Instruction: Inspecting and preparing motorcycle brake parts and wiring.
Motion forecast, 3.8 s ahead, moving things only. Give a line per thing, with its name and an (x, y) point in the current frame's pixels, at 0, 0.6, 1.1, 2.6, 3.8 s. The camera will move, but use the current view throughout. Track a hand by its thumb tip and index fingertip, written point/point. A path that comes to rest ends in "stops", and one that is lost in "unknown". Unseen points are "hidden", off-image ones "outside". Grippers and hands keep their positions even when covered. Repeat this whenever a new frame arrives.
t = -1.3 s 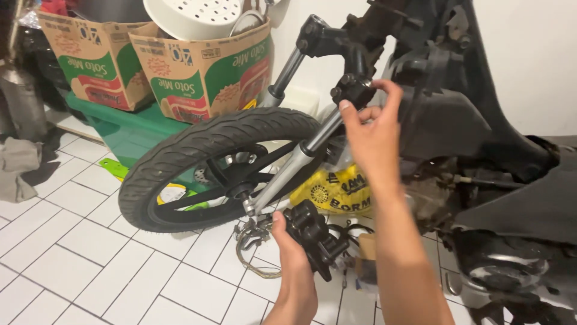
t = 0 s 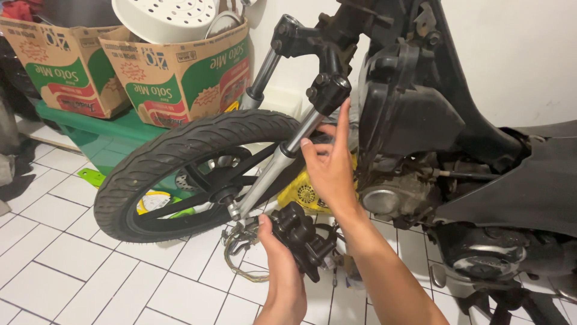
black brake caliper: (299, 238) (305, 236) (303, 223) (334, 277) (381, 280)
left hand: (261, 219)/(299, 216) (260, 217)/(295, 207) (268, 210)/(285, 205) (357, 314)/(274, 247) outside/(398, 303)
right hand: (306, 142)/(353, 101) (301, 176)/(322, 152) (314, 248)/(308, 226) (392, 265)/(394, 236) (426, 234)/(423, 240)

